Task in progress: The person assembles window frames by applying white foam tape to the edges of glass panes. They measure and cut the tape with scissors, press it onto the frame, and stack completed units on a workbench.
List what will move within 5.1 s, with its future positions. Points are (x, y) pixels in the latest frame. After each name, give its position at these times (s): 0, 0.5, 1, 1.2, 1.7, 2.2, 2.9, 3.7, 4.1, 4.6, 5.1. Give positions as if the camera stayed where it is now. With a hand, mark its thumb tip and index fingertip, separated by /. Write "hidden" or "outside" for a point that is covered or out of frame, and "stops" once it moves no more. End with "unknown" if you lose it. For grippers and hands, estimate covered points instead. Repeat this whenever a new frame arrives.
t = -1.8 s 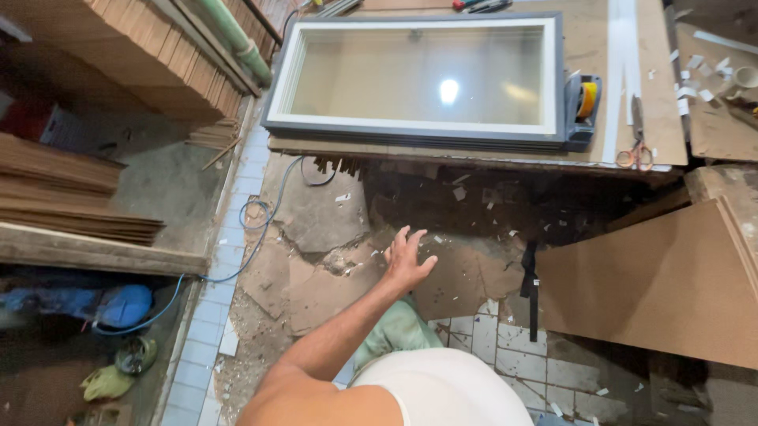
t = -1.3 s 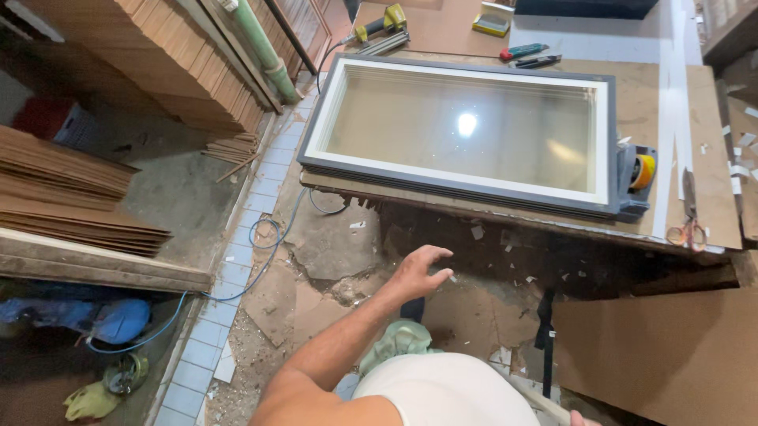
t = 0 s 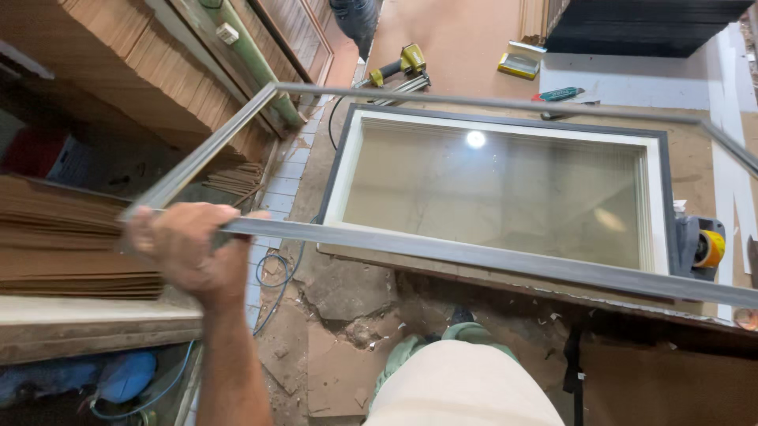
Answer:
dark grey rectangular frame: (456, 189) (498, 188) (501, 185) (503, 185) (505, 184) (495, 194) (611, 284) hidden hidden hidden hidden
left hand: (262, 211)/(233, 214) (358, 259)/(355, 241) (331, 244)/(314, 205) (331, 246)/(315, 212) (337, 239)/(321, 221) (328, 240)/(324, 232) (429, 403)/(419, 376) outside outside outside outside
right hand: outside (691, 303)/(699, 295) (661, 305)/(689, 284) (665, 306)/(689, 291) (670, 307)/(687, 298) (529, 387)/(544, 386) outside outside outside outside unknown

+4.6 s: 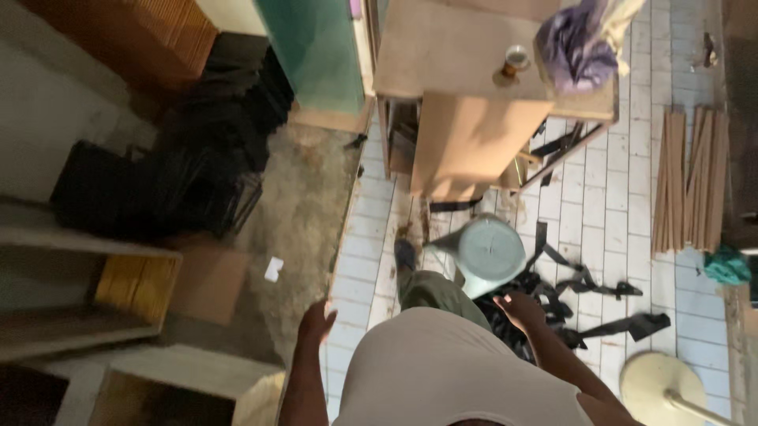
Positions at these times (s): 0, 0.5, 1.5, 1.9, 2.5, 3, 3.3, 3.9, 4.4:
clear glass pane: (314, 53) (314, 53) outside outside outside (309, 45) (311, 177) outside outside
left hand: (345, 302)/(332, 285) (298, 218)/(295, 218) (234, 43)/(234, 51) (260, 0)/outside outside/(288, 4) (299, 63)/(303, 63) (329, 176)/(351, 166) (421, 340)/(443, 348) outside
right hand: (484, 291)/(500, 302) (405, 78)/(415, 85) outside outside (332, 15)/(337, 13) (309, 92)/(317, 96) (321, 235)/(323, 243) outside outside

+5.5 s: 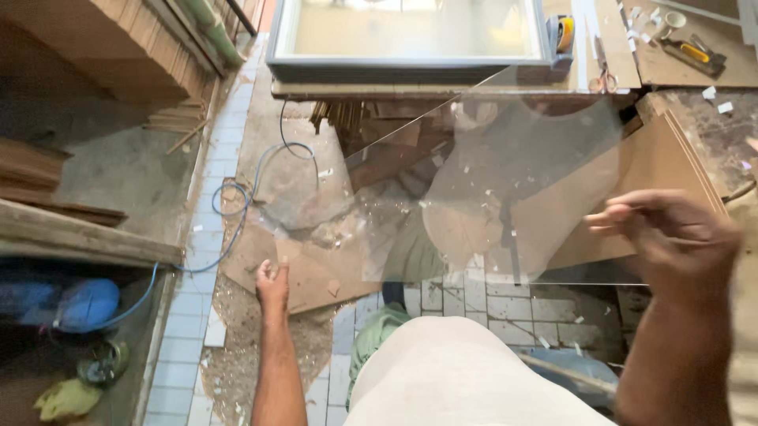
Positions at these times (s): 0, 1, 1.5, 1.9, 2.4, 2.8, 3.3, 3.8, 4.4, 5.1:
clear glass pane: (497, 189) (415, 21) (417, 13) (419, 17) (419, 7) outside outside (410, 1) outside (409, 6)
left hand: (287, 250)/(269, 251) (289, 5)/(277, 7) (299, 15)/(288, 13) (294, 25)/(283, 17) (298, 11)/(288, 4) (305, 4)/outside (305, 13)/(298, 3) (280, 64)/(269, 63) (272, 52)/(269, 60) (295, 71)/(273, 62)
right hand: (612, 213)/(616, 211) (539, 41)/(548, 28) (535, 39)/(544, 26) (535, 42)/(543, 30) (531, 24)/(538, 9) (531, 6)/outside (530, 8)/outside (545, 62)/(557, 61) (557, 43)/(562, 47) (530, 84)/(555, 74)

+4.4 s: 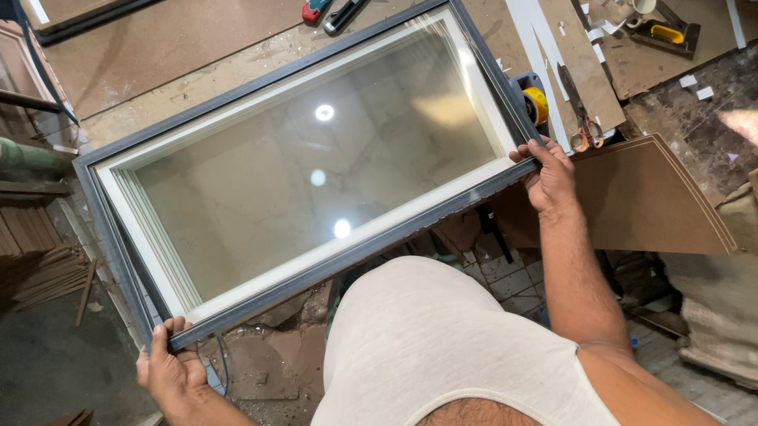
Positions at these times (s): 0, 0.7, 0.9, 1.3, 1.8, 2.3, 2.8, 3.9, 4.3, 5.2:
dark grey rectangular frame: (310, 160) (311, 165) (319, 156) (327, 163) (318, 156) stops
white foam tape strip: (539, 65) (539, 65) (539, 65) (539, 65) (539, 65) (539, 65) (539, 65) outside outside (377, 115)
left hand: (155, 323)/(156, 324) (207, 329)/(164, 324) (199, 333)/(161, 322) (200, 327)/(174, 324) (248, 206)/(193, 185) (409, 227)/(407, 176) (434, 215)/(412, 167) (432, 185)/(408, 159) (428, 186)/(404, 162) (307, 121)/(313, 106)
right hand: (531, 139)/(534, 133) (506, 186)/(529, 156) (518, 177)/(531, 154) (507, 161)/(531, 159) (509, 147)/(527, 150) (509, 151)/(523, 153) (511, 155)/(527, 153) (545, 136)/(554, 132) (533, 141)/(542, 139) (522, 157)/(518, 149)

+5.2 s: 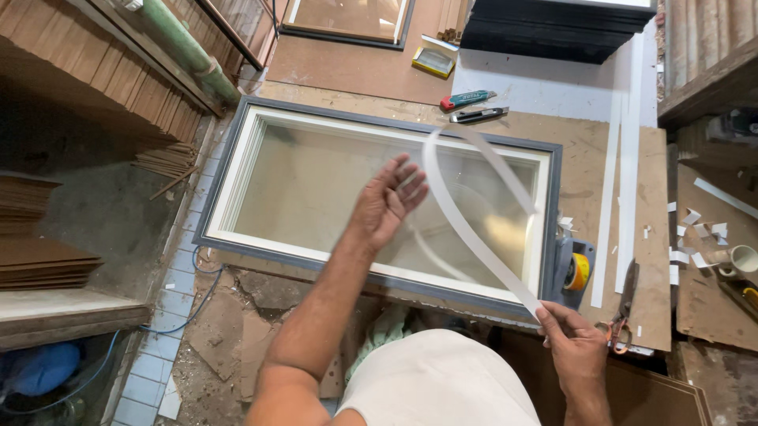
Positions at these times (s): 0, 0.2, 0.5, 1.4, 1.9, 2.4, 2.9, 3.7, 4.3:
white foam tape strip: (441, 195) (388, 224) (380, 245) (368, 265) (377, 271) stops
white foam tape strip: (609, 189) (609, 189) (609, 189) (609, 189) (609, 189) (654, 249) (686, 246) (496, 234) (406, 243)
left hand: (394, 170)/(405, 164) (348, 185)/(350, 178) (309, 195)/(297, 193) (238, 220)/(221, 206) (240, 228)/(236, 220) (275, 234)/(255, 223) (396, 241)/(393, 235) (367, 168)/(368, 162) (273, 205)/(278, 214)
right hand: (539, 309)/(540, 301) (525, 311)/(529, 302) (548, 302)/(552, 298) (523, 299)/(527, 289) (542, 308)/(560, 302) (603, 301)/(623, 307) (635, 296)/(639, 300) (655, 342)/(649, 341) (583, 298)/(577, 297)

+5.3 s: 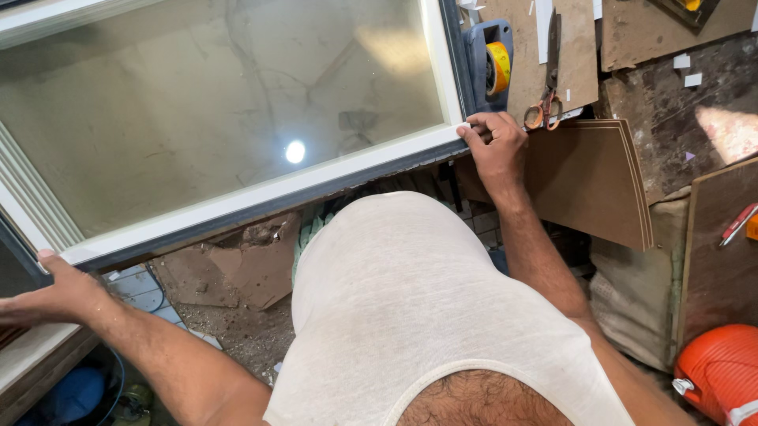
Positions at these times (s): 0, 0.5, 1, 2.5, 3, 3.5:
white foam tape strip: (267, 192) (272, 182) (278, 174) (276, 170) (264, 175) (271, 181)
right hand: (461, 127)/(468, 119) (450, 130)/(457, 116) (463, 116)/(463, 110) (454, 121)/(462, 108) (459, 117)/(466, 103) (560, 87)/(575, 81)

